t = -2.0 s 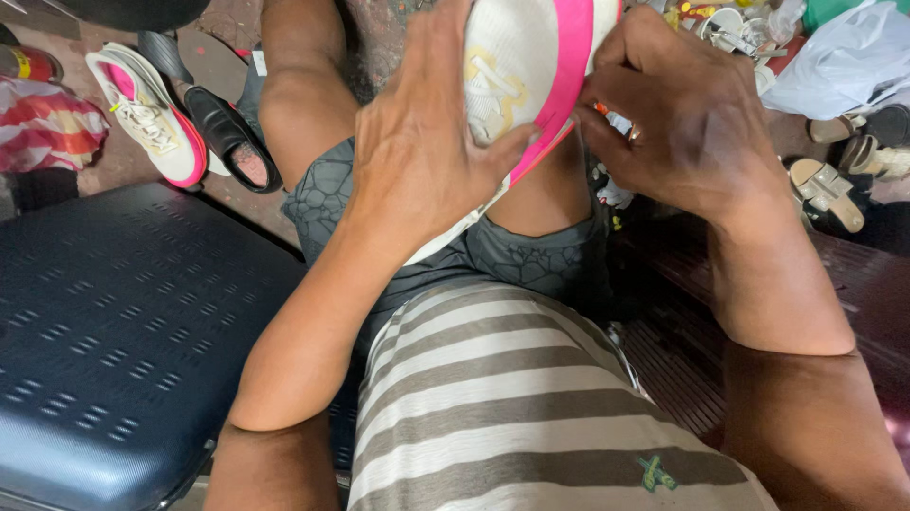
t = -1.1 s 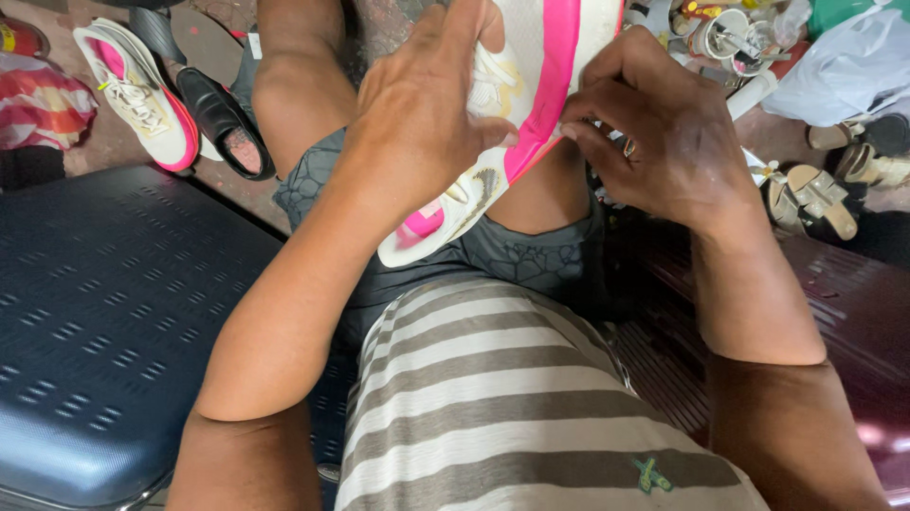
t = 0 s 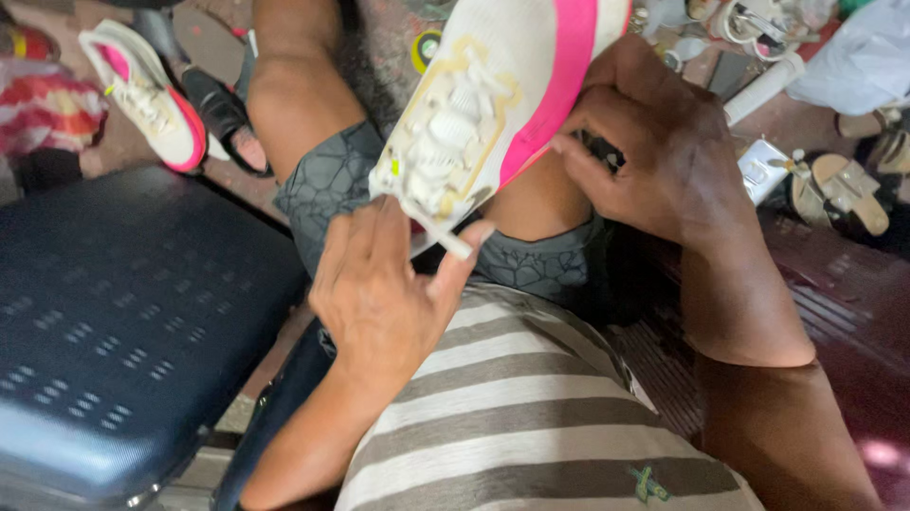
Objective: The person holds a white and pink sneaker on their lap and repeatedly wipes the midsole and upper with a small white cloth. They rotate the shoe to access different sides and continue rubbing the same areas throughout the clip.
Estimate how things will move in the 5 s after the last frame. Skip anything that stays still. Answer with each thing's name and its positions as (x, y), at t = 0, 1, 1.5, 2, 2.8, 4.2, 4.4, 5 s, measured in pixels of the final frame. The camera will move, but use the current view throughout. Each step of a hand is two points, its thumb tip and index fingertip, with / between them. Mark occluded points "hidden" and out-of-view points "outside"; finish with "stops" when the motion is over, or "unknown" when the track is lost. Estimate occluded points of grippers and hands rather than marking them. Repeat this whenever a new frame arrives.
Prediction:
white and pink sneaker: (481, 106) (469, 81) (471, 76) (469, 69) (462, 71) (474, 73) (473, 77) (469, 80)
small white cloth wad: hidden (556, 119) (559, 111) (533, 116) (499, 140) (561, 88) (607, 5) (589, 11)
left hand: (484, 232)/(407, 204) (478, 125)/(446, 104) (474, 118)/(443, 104) (476, 121)/(431, 115) (482, 110)/(446, 89) (472, 118)/(446, 101) (473, 129)/(456, 103) (467, 131)/(460, 95)
right hand: (556, 144)/(578, 133) (573, 112)/(585, 113) (576, 112)/(594, 113) (533, 112)/(550, 110) (537, 145)/(515, 137) (576, 87)/(582, 87) (613, 12)/(642, 6) (593, 22)/(624, 16)

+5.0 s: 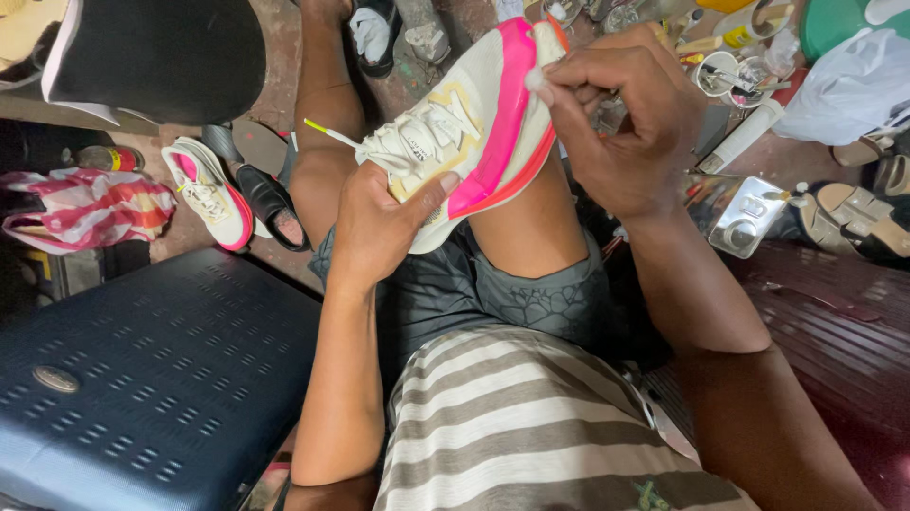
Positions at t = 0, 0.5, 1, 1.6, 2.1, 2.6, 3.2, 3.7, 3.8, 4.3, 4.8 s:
white and pink sneaker: (455, 139) (459, 138) (467, 132) (472, 145) (465, 142) (470, 150) (474, 150) (487, 161) (484, 160) (516, 148) (510, 162)
small white cloth wad: (536, 81) (515, 168) hidden hidden (542, 140) (569, 137) (582, 143) hidden hidden hidden hidden
left hand: (455, 180)/(450, 152) (463, 175)/(452, 147) (473, 178)/(459, 152) (473, 190)/(460, 160) (460, 187)/(457, 158) (469, 194)/(461, 162) (460, 188)/(454, 172) (436, 241)/(390, 231) (449, 216)/(383, 191) (500, 145)/(489, 109) (495, 165)/(489, 141)
right hand: (543, 88)/(562, 83) (524, 166)/(534, 152) (520, 192)/(541, 163) (596, 112)/(616, 107) (542, 135)/(564, 137) (566, 128)/(596, 140) (588, 140)/(605, 132) (581, 142)/(595, 114) (580, 143)/(592, 122) (601, 91)/(612, 92) (592, 91)/(607, 90)

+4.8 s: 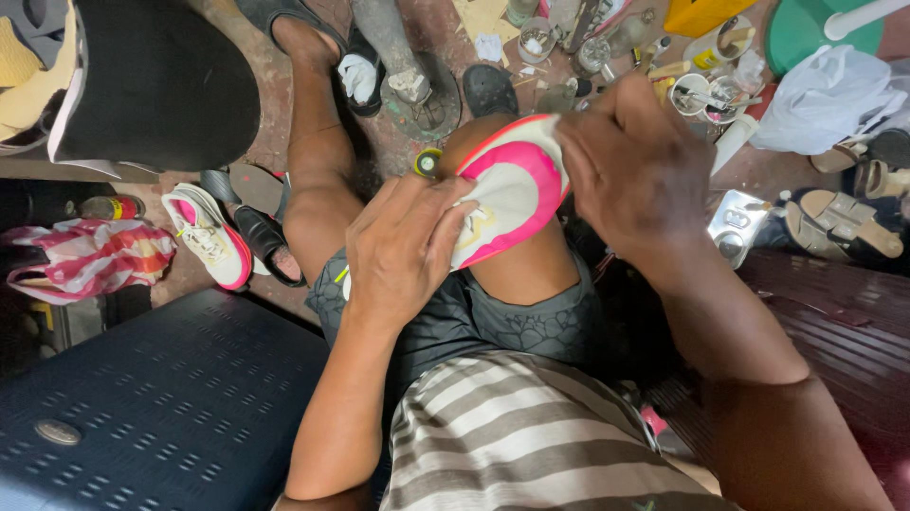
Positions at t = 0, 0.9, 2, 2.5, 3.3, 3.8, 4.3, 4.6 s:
white and pink sneaker: (483, 203) (468, 202) (455, 197) (462, 211) (473, 220) (473, 219) (461, 200) (478, 209)
small white cloth wad: hidden (542, 203) (483, 230) (527, 194) (534, 192) (533, 203) hidden hidden
left hand: (470, 207)/(461, 186) (456, 175)/(447, 161) (440, 158)/(432, 145) (464, 189)/(443, 182) (468, 214)/(454, 199) (466, 201)/(453, 194) (445, 173)/(434, 162) (473, 196)/(458, 182)
right hand: (554, 132)/(567, 131) (556, 212)/(557, 200) (498, 235)/(501, 227) (533, 206)/(545, 196) (540, 194)/(552, 189) (541, 218)/(544, 206) (499, 234)/(498, 227) (545, 199)/(546, 197)

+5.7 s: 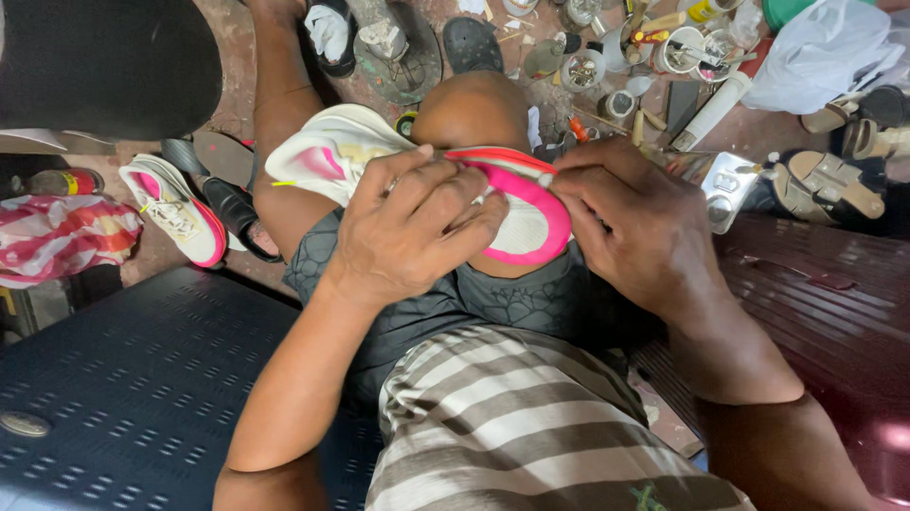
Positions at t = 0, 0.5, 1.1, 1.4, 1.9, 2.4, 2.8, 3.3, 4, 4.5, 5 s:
white and pink sneaker: (427, 182) (406, 197) (402, 195) (400, 194) (391, 195) (396, 194) (402, 196) (404, 195) stops
small white cloth wad: (546, 180) (540, 215) (525, 218) (491, 197) hidden hidden hidden hidden (492, 244) (488, 255) (485, 265)
left hand: (476, 217)/(494, 201) (401, 242)/(318, 203) (427, 214)/(399, 185) (430, 220)/(405, 192) (423, 216)/(398, 186) (417, 207)/(399, 187) (422, 205)/(404, 188) (426, 209)/(408, 190) (420, 198)/(399, 178) (420, 200)/(402, 182) (411, 186)/(393, 169)
right hand: (556, 194)/(563, 187) (552, 226)/(556, 221) (539, 228)/(537, 218) (500, 202)/(505, 199) (468, 188)/(471, 184) (472, 192)/(473, 188) (477, 193)/(473, 192) (470, 198)/(478, 196) (497, 250)/(493, 242) (470, 200)/(471, 197) (499, 264)/(495, 261)

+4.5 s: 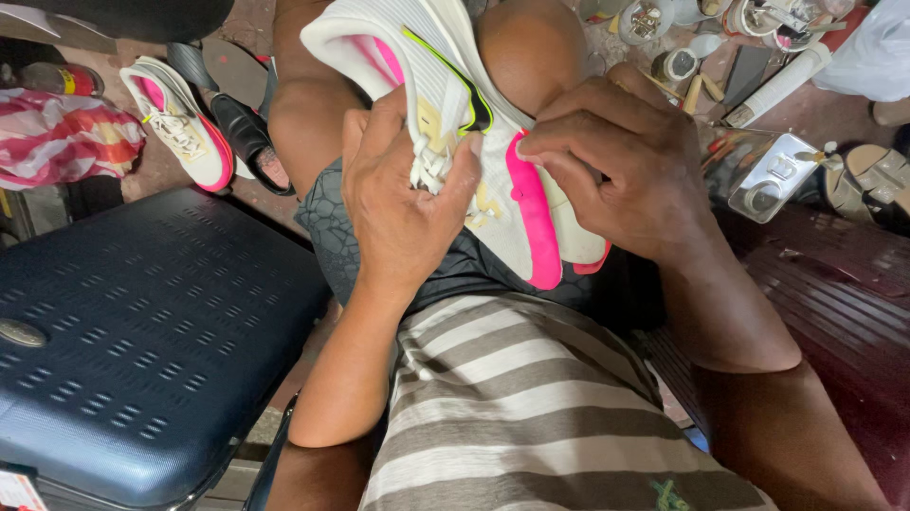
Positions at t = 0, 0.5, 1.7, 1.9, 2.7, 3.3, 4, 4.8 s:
white and pink sneaker: (462, 135) (464, 138) (477, 114) (474, 107) (462, 113) (473, 119) (474, 125) (483, 125)
small white cloth wad: (545, 215) (541, 227) (578, 197) (552, 212) (565, 208) hidden hidden hidden
left hand: (474, 144)/(458, 121) (466, 127)/(449, 104) (433, 46)/(385, 38) (430, 41)/(380, 33) (426, 71)/(403, 61) (452, 76)/(434, 42) (462, 95)/(448, 65) (467, 98)/(449, 63)
right hand: (530, 152)/(535, 148) (555, 227)/(555, 223) (594, 188)/(593, 204) (562, 203)/(553, 215) (593, 218)/(584, 212) (531, 115)/(533, 105) (541, 126)/(548, 126) (534, 110)/(542, 101)

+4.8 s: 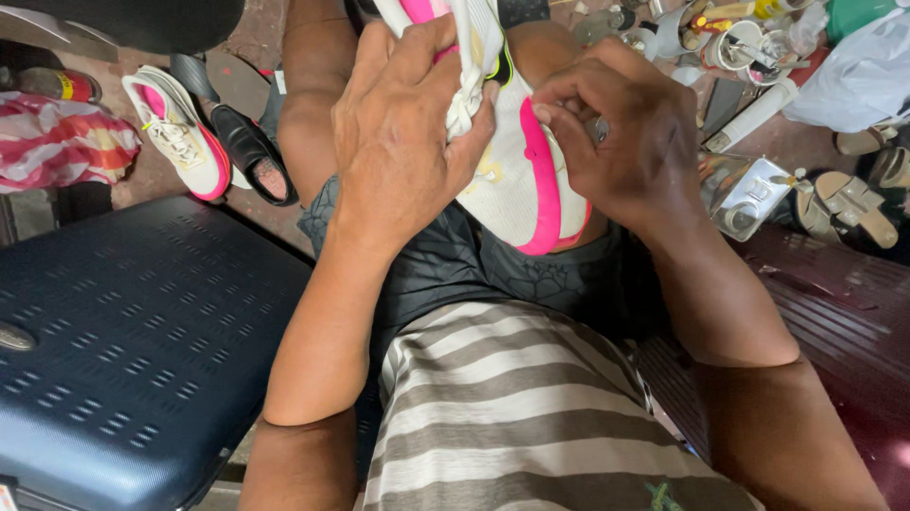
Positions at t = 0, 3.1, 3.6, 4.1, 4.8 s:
right hand: (542, 114)/(550, 105) (547, 205)/(548, 181) (533, 214)/(537, 196) (556, 207)/(542, 182) (570, 179)/(585, 155)

